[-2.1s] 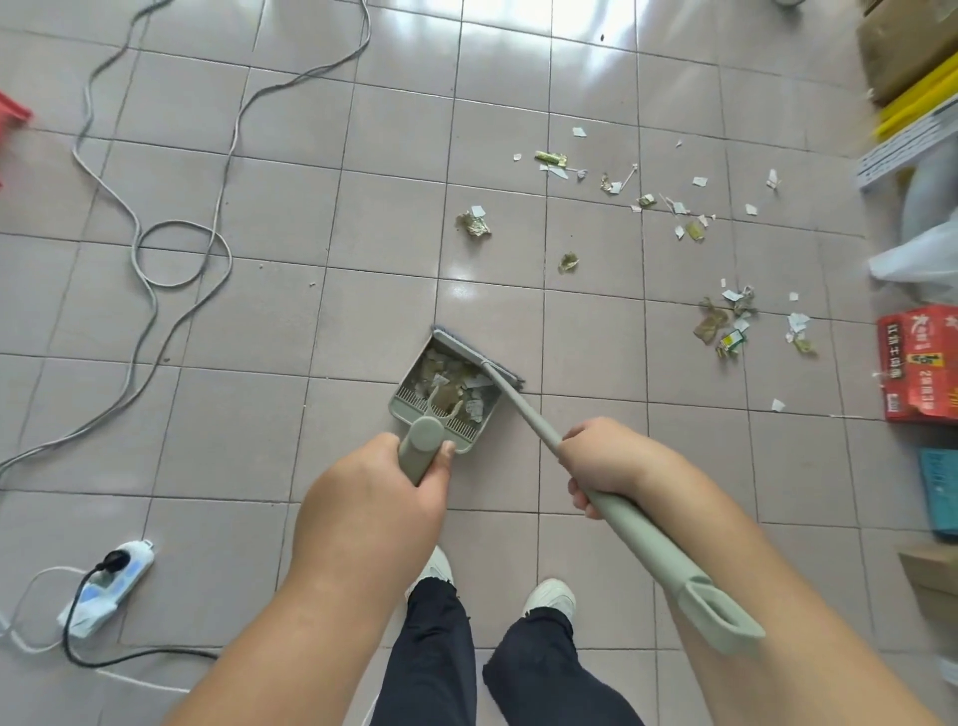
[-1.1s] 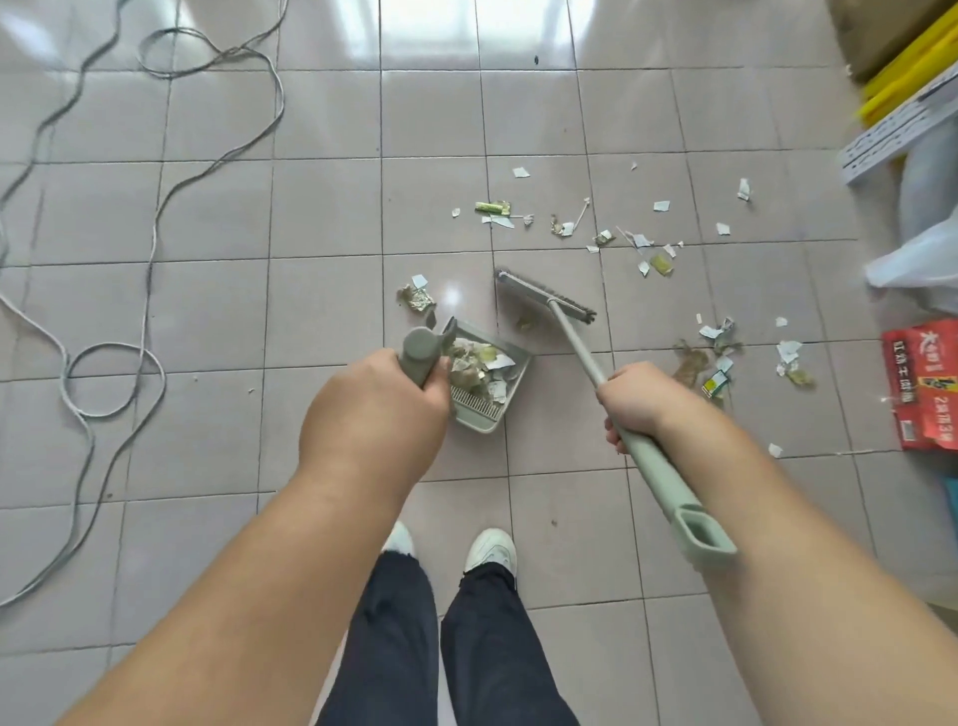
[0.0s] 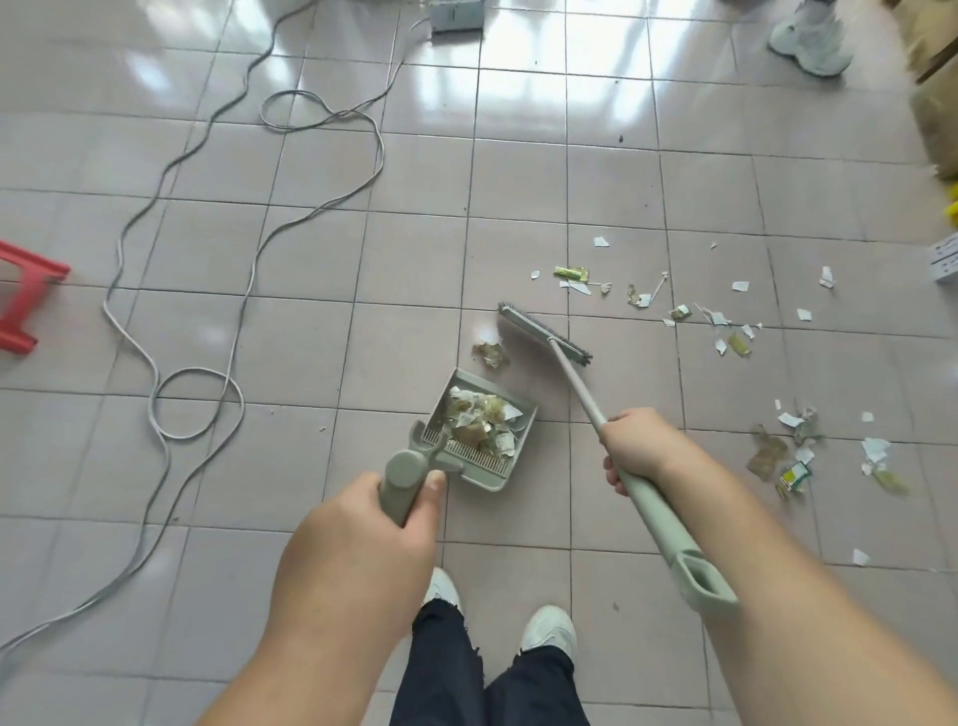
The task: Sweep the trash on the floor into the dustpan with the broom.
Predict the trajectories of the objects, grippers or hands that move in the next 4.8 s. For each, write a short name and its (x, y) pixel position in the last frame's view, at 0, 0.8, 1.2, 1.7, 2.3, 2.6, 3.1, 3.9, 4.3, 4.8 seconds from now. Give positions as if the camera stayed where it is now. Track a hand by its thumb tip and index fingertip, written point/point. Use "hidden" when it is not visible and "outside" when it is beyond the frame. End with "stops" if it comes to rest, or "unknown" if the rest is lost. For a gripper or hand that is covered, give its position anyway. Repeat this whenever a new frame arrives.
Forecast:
green long-handled broom: (593, 412) (521, 408) (505, 436) (611, 350) (675, 222) (666, 244) (636, 250) (720, 250) (709, 267) (676, 270)
green long-handled dustpan: (477, 433) (401, 382) (398, 373) (537, 271) (623, 163) (608, 151) (589, 141) (628, 151) (644, 146) (643, 155)
left hand: (433, 458)/(402, 528) (367, 390)/(344, 443) (384, 370)/(359, 420) (509, 266)/(475, 311) (591, 145)/(569, 176) (586, 141)/(561, 181) (586, 140)/(559, 175) (604, 149)/(561, 180) (617, 140)/(579, 173) (616, 143)/(579, 173)
right hand: (612, 439)/(596, 442) (540, 434)/(528, 438) (528, 463)/(515, 460) (635, 371)/(613, 374) (689, 239)/(677, 253) (685, 258)/(671, 269) (652, 262)/(639, 273) (732, 273)/(720, 282) (737, 288)/(713, 284) (692, 284)/(674, 292)

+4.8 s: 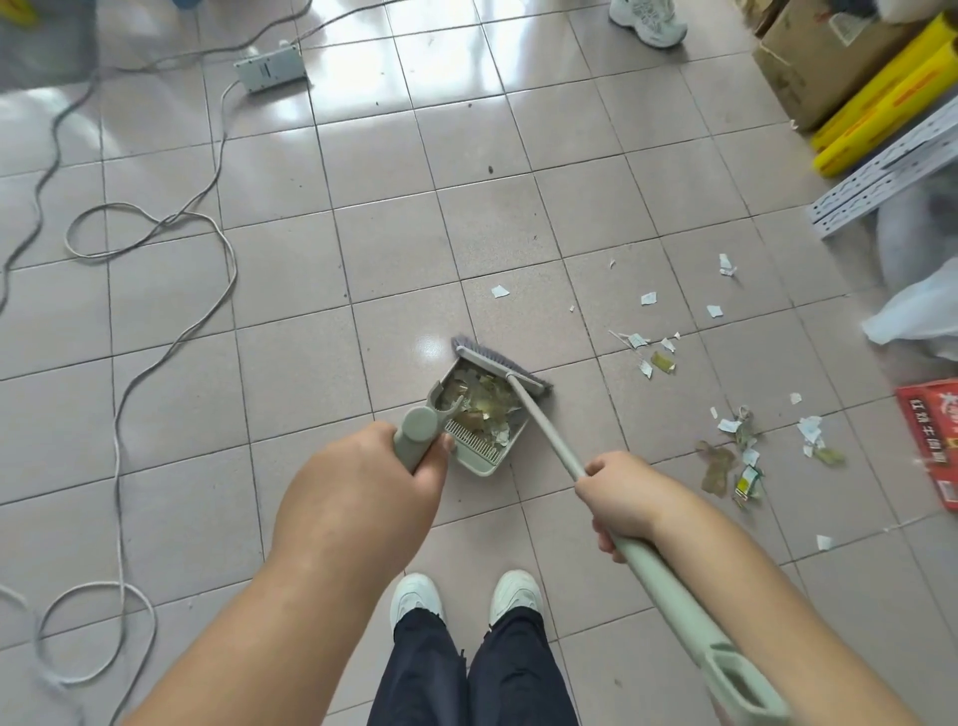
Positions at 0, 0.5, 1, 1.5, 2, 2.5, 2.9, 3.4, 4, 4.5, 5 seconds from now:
green long-handled broom: (569, 460) (574, 445) (579, 483) (598, 491) (559, 488) (503, 545) (505, 530) (563, 426) (592, 275) (609, 309) (611, 352)
green long-handled dustpan: (479, 419) (473, 429) (465, 441) (432, 462) (414, 473) (378, 497) (377, 488) (470, 365) (530, 257) (518, 234) (550, 231)
left hand: (440, 417)/(403, 472) (437, 420)/(402, 479) (428, 435)/(386, 499) (383, 499)/(332, 571) (324, 556)/(277, 617) (317, 565)/(270, 621) (328, 552)/(280, 613) (416, 383)/(380, 441) (455, 238)/(431, 285) (456, 227)/(432, 276) (508, 230)/(472, 277)
right hand: (591, 484)/(575, 484) (586, 473)/(576, 474) (602, 506)/(584, 504) (620, 520)/(594, 507) (574, 521)/(559, 515) (529, 580)/(515, 574) (534, 566)/(514, 562) (586, 452)/(566, 459) (596, 304)/(603, 299) (630, 328)/(608, 331) (636, 375)/(613, 381)

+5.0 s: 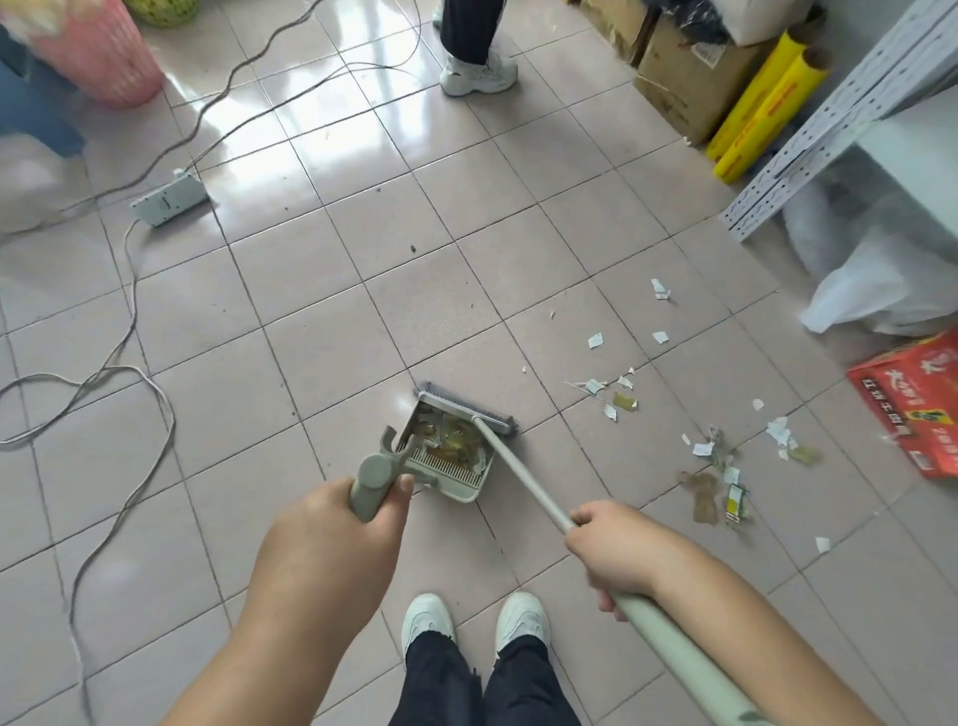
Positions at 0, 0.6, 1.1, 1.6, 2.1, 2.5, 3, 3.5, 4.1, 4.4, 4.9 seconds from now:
green long-handled broom: (551, 507) (730, 488) (730, 509) (699, 489) (738, 531) (720, 473) (606, 468) (644, 487) (583, 519) (594, 486) (578, 536)
green long-handled dustpan: (446, 449) (646, 452) (686, 446) (683, 450) (665, 451) (597, 456) (514, 438) (505, 435) (478, 455) (481, 455) (490, 448)
left hand: (400, 463)/(371, 532) (609, 439)/(563, 479) (649, 425)/(602, 464) (647, 429)/(600, 465) (642, 433)/(594, 470) (547, 443)/(501, 495) (468, 440)/(431, 489) (466, 436)/(425, 485) (438, 465)/(395, 512) (440, 466)/(394, 513) (458, 449)/(414, 499)
right hand: (580, 535)/(560, 536) (751, 520)/(731, 514) (742, 543)/(741, 552) (710, 520)/(697, 523) (777, 568)/(748, 554) (746, 499)/(727, 495) (630, 495)/(622, 505) (662, 521)/(649, 527) (614, 543)/(592, 535) (611, 513)/(593, 511) (597, 571)/(586, 580)

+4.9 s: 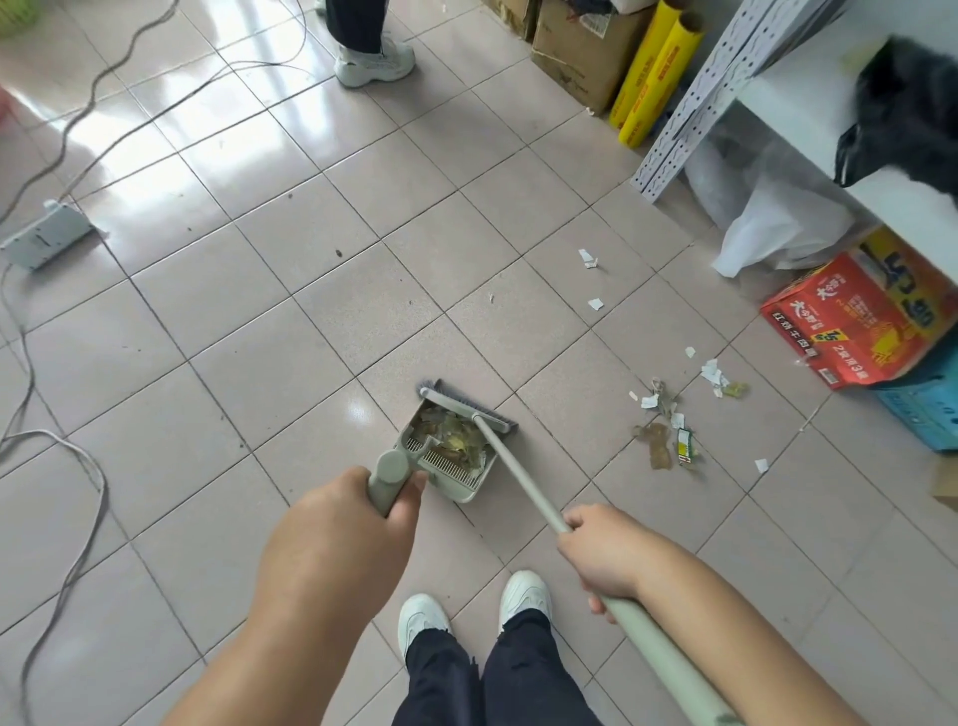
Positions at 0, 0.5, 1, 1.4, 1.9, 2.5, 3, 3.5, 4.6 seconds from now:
green long-handled broom: (548, 510) (652, 388) (709, 269) (684, 285) (729, 304) (646, 350) (649, 342) (628, 344) (602, 326)
green long-handled dustpan: (449, 448) (583, 342) (654, 253) (648, 244) (629, 250) (599, 258) (575, 260) (534, 259) (519, 267)
left hand: (417, 456)/(382, 515) (546, 341)/(511, 389) (601, 251)/(579, 298) (597, 249)/(575, 293) (592, 247)/(567, 290) (573, 270)/(539, 312) (548, 267)/(514, 307) (530, 270)/(498, 304) (516, 277)/(483, 313)
right hand: (571, 539)/(562, 550) (671, 408)/(650, 412) (725, 288)/(709, 300) (697, 305)/(689, 316) (751, 325)/(738, 319) (665, 368)/(653, 377) (663, 362)/(650, 366) (657, 364)/(638, 371) (619, 342)/(603, 345)

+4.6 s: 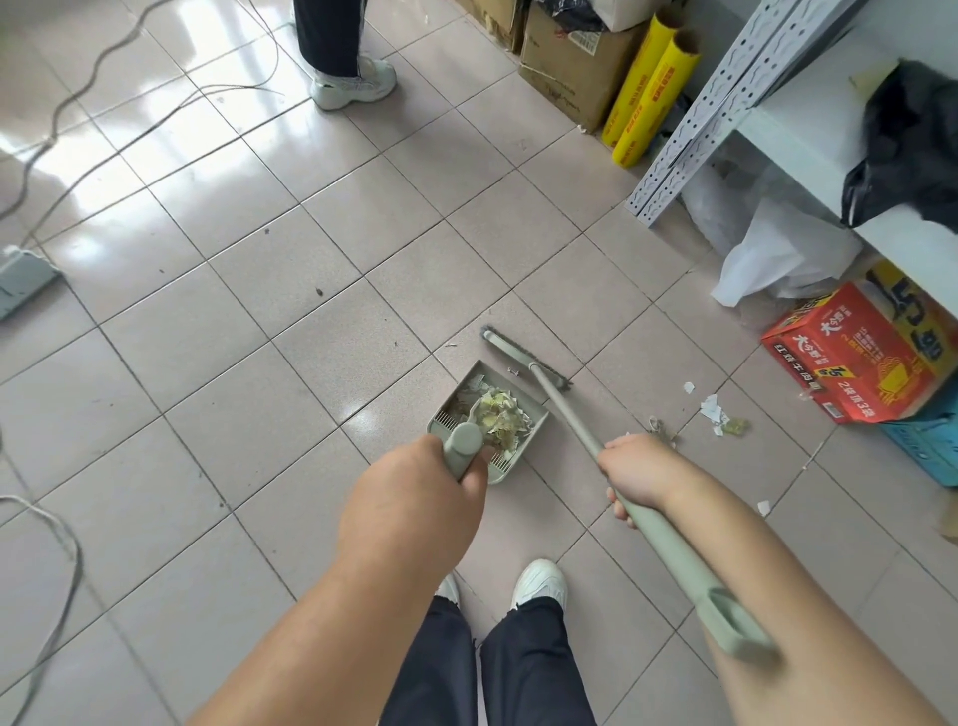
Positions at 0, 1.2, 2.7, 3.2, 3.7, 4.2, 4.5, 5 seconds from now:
green long-handled broom: (588, 442) (672, 609) (663, 608) (640, 699) (616, 724) outside outside outside
green long-handled dustpan: (488, 422) (601, 566) (549, 679) (519, 661) (501, 681) outside outside outside
brown cardboard scrap: (659, 483) (659, 483) (563, 479) (532, 517) (532, 516) hidden hidden hidden
small yellow, green and white packet: (688, 487) (688, 487) (570, 463) (528, 496) (530, 503) hidden hidden hidden
left hand: (484, 435)/(446, 481) (560, 572)/(504, 625) (485, 687)/outside (471, 668)/(424, 723) (468, 685)/outside outside outside outside
right hand: (608, 463)/(590, 464) (707, 649)/(676, 643) (674, 648)/(661, 642) outside outside outside outside outside

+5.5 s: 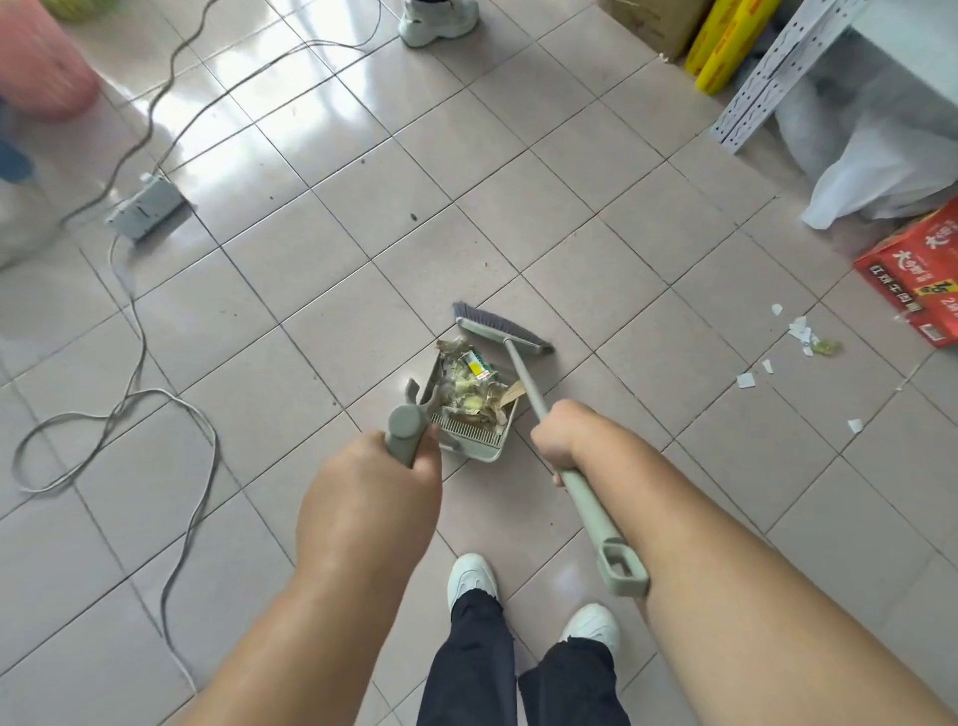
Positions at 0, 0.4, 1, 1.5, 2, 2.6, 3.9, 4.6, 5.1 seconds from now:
green long-handled broom: (536, 401) (563, 480) (780, 499) (919, 489) (771, 571) (605, 460) (532, 577) (681, 576) (956, 508)
green long-handled dustpan: (472, 401) (486, 401) (776, 402) (957, 397) (750, 495) (458, 533) (466, 513) (690, 490) outside
brown cardboard scrap: (512, 394) (636, 398) (825, 404) outside (781, 509) (496, 548) hidden (737, 514) outside
small yellow, green and white packet: (477, 364) hidden hidden hidden hidden (472, 495) hidden hidden hidden
left hand: (424, 416)/(407, 472) (455, 405)/(436, 466) (765, 410)/(727, 452) (914, 387)/(878, 430) (715, 475)/(668, 516) (408, 539)/(359, 600) (407, 515)/(367, 571) (639, 489)/(589, 540) outside/(928, 428)
right hand: (543, 438)/(547, 441) (583, 507)/(574, 509) (811, 538)/(790, 540) (957, 528)/(925, 527) (805, 623)/(784, 625) (624, 497)/(615, 499) (551, 615)/(540, 614) (694, 617)/(681, 626) outside/(956, 543)

